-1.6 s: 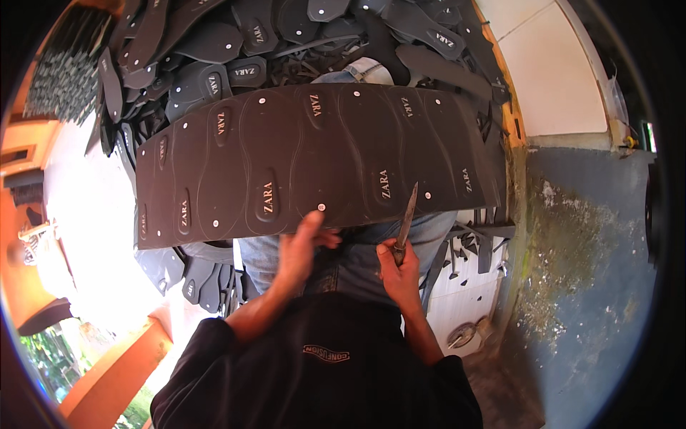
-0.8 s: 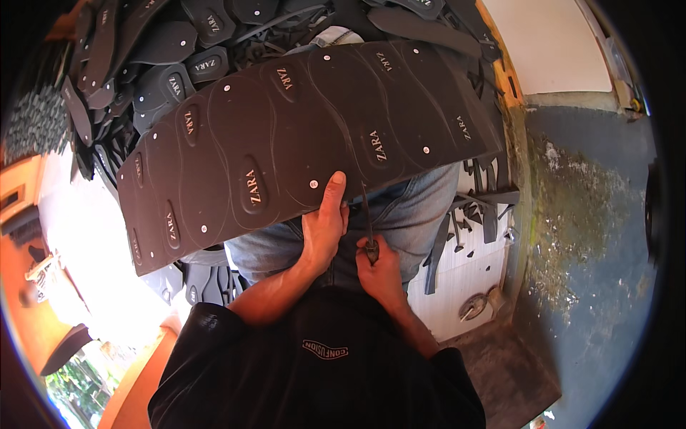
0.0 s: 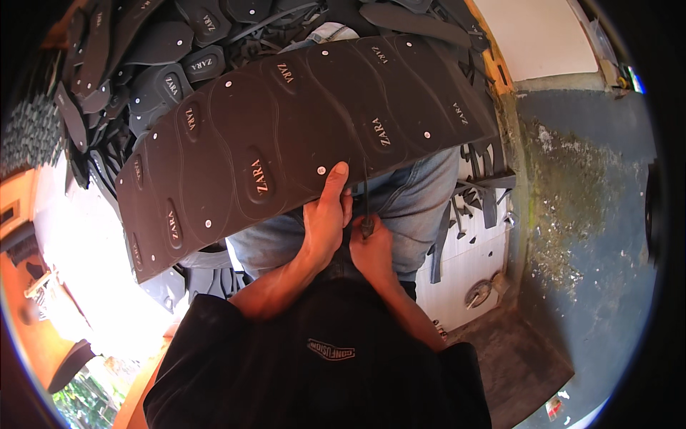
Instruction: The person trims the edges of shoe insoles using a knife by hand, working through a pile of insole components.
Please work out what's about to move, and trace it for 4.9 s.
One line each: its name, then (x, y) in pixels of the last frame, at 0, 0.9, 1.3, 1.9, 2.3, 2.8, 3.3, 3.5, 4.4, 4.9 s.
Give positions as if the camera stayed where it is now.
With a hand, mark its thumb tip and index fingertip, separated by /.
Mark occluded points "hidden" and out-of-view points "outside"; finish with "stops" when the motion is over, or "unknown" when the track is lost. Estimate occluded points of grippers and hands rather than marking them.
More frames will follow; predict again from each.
knife with dark handle: (367, 204) hidden hidden hidden hidden (337, 145) (436, 163) (439, 169) (445, 183) (443, 179)
long black sheet of ZARA insoles: (297, 135) (290, 133) (286, 135) (277, 143) (226, 164) (101, 253) (55, 113) (162, 81) (190, 101) (165, 128)
left hand: (340, 165)/(342, 179) (336, 158)/(339, 182) (336, 162)/(339, 178) (330, 170)/(334, 199) (320, 198)/(325, 206) (161, 352)/(180, 325) (26, 109)/(60, 73) outside (163, 203)/(162, 209) (138, 220)/(136, 215)
right hand: (358, 224)/(359, 224) (348, 171)/(349, 153) (344, 134)/(351, 112) (330, 106)/(338, 90) (324, 105)/(333, 96) (317, 198)/(314, 197) (400, 192)/(398, 188) (403, 193)/(401, 189) (421, 191)/(416, 193) (418, 191)/(413, 193)

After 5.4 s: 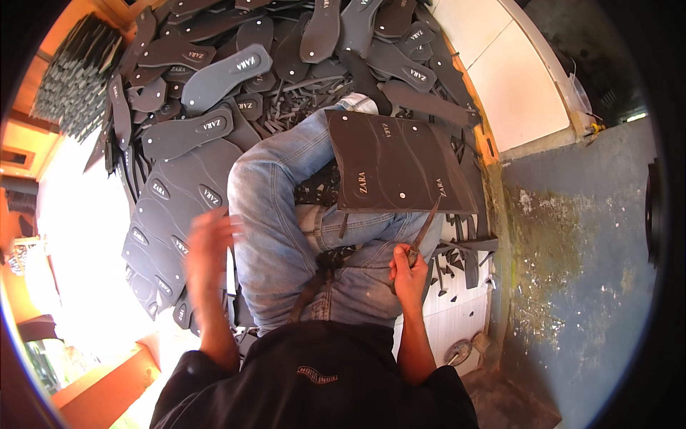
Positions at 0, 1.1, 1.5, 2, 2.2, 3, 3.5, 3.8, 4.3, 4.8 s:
knife with dark handle: (422, 234) (511, 315) (526, 324) (518, 261) (523, 263) (374, 291) (373, 294) (372, 295) (369, 293) hidden
short black section of insole sheet: (399, 164) (103, 177) (89, 215) (156, 178) (266, 150) (343, 203) (342, 205) (337, 203) stops
left hand: (199, 223)/(214, 215) (140, 268)/(130, 250) (124, 300)/(119, 289) (161, 280)/(159, 262) (222, 241)/(220, 225) (316, 240)/(322, 239) (321, 244)/(328, 247) (325, 252)/(330, 256) (326, 254)/(330, 261) (326, 252)/(330, 263)
right hand: (396, 248)/(395, 248) (488, 312)/(485, 311) (504, 318)/(501, 316) (492, 263)/(491, 262) (490, 260)/(487, 258) (371, 315)/(370, 311) (372, 315)/(371, 312) (372, 311)/(370, 310) (361, 294)/(363, 296) (346, 282)/(348, 270)

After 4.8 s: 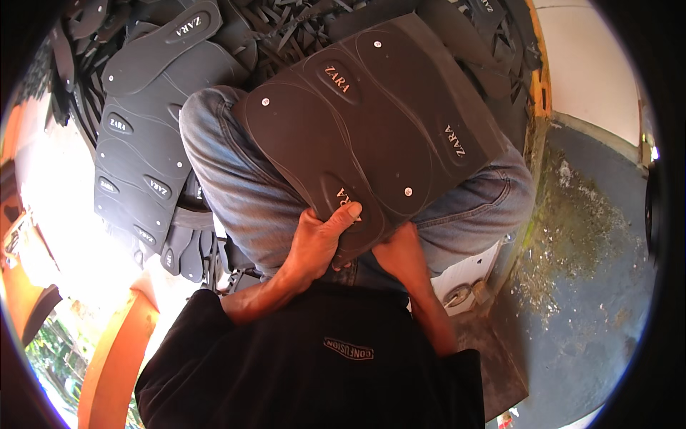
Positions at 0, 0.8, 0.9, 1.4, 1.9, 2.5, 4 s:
knife with dark handle: hidden hidden hidden hidden (311, 99) (395, 217) (426, 242)
short black section of insole sheet: (370, 134) (364, 130) (363, 130) (389, 113) (391, 84) stops
black ZARA insole: hidden hidden hidden (302, 171) (255, 193) (320, 234) (349, 163)
left hand: (356, 203)/(358, 216) (355, 200)/(361, 215) (352, 198)/(359, 213) (344, 206)/(350, 221) (284, 254)/(289, 241) (315, 156)/(320, 162) (368, 197)/(377, 187)
right hand: (370, 229)/(372, 212) (359, 188)/(372, 166) (360, 179)/(371, 156) (346, 142)/(357, 122) (276, 143)/(280, 145) (384, 216)/(402, 235) (416, 237)/(423, 253)

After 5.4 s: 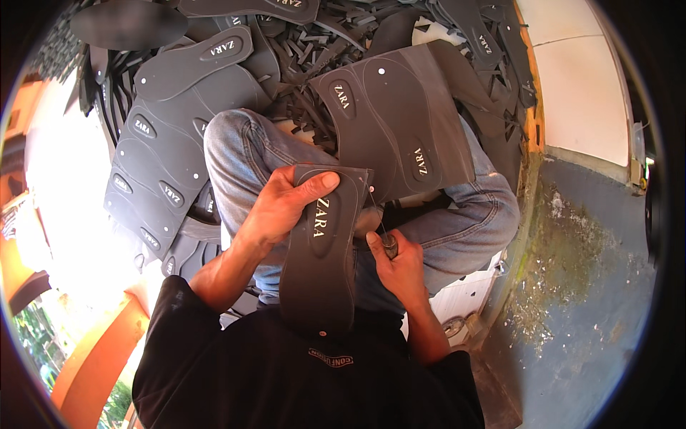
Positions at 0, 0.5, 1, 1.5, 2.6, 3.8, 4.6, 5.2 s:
knife with dark handle: (384, 231) (384, 217) (427, 159) (416, 152) (425, 252) (445, 212) (449, 204) (398, 257)
short black section of insole sheet: (391, 120) (391, 120) (391, 120) (391, 120) (391, 120) (391, 120) (404, 128) (377, 158)
black ZARA insole: (322, 252) (329, 264) (335, 268) (338, 266) (374, 188) (367, 46) hidden hidden
left hand: (332, 176)/(342, 182) (353, 200)/(358, 198) (356, 193)/(361, 196) (365, 186)/(372, 189) (381, 205)/(384, 195) (418, 84)/(397, 72) (368, 173)/(366, 161) (342, 208)/(345, 206)
right hand: (370, 235)/(387, 253) (371, 209)/(382, 223) (387, 208)/(381, 209) (382, 196)/(382, 201) (415, 254)/(422, 272) (422, 214)/(420, 230) (421, 217)/(418, 228) (388, 274)/(397, 283)

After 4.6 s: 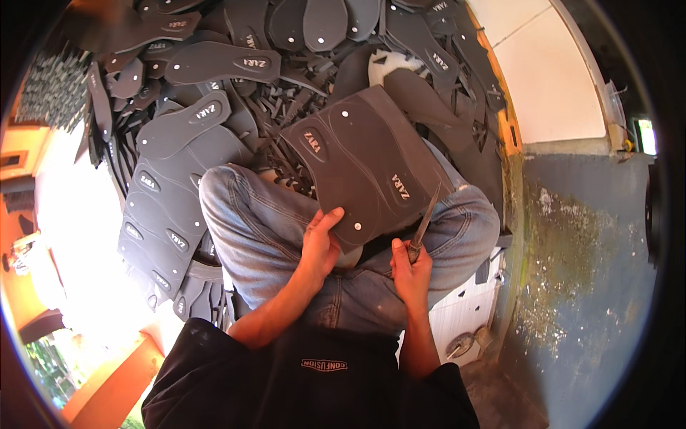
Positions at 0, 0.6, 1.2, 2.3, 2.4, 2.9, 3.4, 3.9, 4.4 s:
knife with dark handle: (423, 225) (382, 282) (378, 278) hidden hidden hidden (282, 123) (382, 232) (363, 265)
short black section of insole sheet: (364, 163) (333, 195) (320, 192) (298, 193) (295, 192) (303, 184) (303, 193) stops
black ZARA insole: hidden hidden hidden hidden hidden (296, 220) (258, 243) (259, 223) (291, 281)
left hand: (342, 208)/(342, 198) (317, 242)/(321, 239) (314, 249)/(319, 248) (303, 258)/(313, 258) (303, 258)/(313, 257) (304, 260)/(313, 259) (241, 295)/(251, 281) (194, 189)/(207, 185) (279, 208)/(285, 217)
right hand: (397, 241)/(397, 252) (373, 298)/(385, 307) (372, 286)/(380, 297) (344, 238)/(346, 223) (337, 234)/(340, 220) (308, 214)/(314, 203) (278, 156)/(266, 171) (354, 260)/(364, 267) (349, 263)/(361, 274)

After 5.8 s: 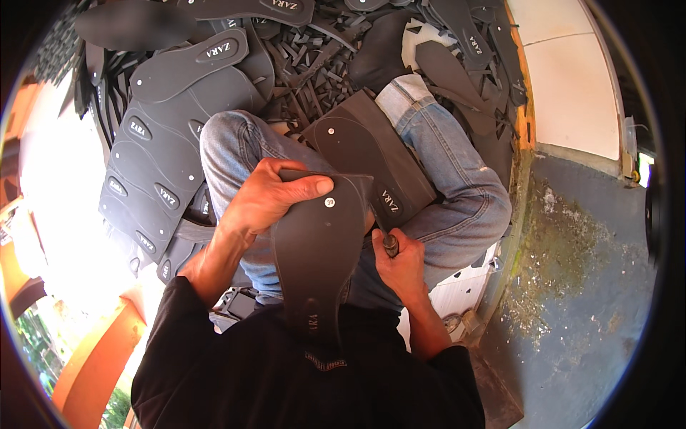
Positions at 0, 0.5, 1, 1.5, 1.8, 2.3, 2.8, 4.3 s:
knife with dark handle: (384, 231) (430, 141) (411, 151) (383, 133) (430, 112) (432, 124) (429, 125) (435, 135)
black ZARA insole: (318, 255) (321, 258) (323, 256) (319, 249) (337, 226) (351, 261) stops
left hand: (330, 184)/(323, 188) (338, 189)/(330, 192) (337, 183)/(331, 189) (326, 176)/(321, 180) (340, 149)/(335, 151) (378, 220)/(366, 202) (383, 209)/(368, 217) (380, 207)/(374, 210)
right hand: (376, 232)/(392, 250) (388, 177)/(389, 190) (382, 206)/(378, 210) (372, 200)/(373, 210) (387, 137)/(372, 136) (384, 148)/(378, 169) (377, 149)/(373, 169) (386, 151)/(380, 171)

